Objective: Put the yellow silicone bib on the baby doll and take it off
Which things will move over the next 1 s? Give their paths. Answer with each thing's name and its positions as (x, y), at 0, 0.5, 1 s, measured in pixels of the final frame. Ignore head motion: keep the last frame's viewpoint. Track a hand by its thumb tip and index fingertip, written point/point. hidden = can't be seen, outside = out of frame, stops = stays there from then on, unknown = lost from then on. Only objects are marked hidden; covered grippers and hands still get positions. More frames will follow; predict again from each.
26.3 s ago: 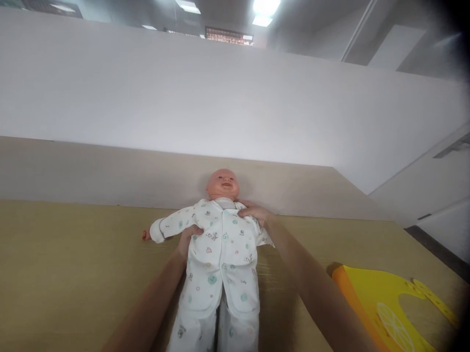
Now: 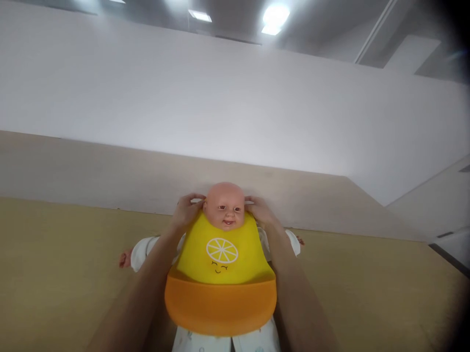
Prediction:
yellow silicone bib: (221, 276) (222, 265) (222, 264)
left hand: (207, 203)/(206, 200) (207, 201)/(208, 209) (209, 204)/(209, 209)

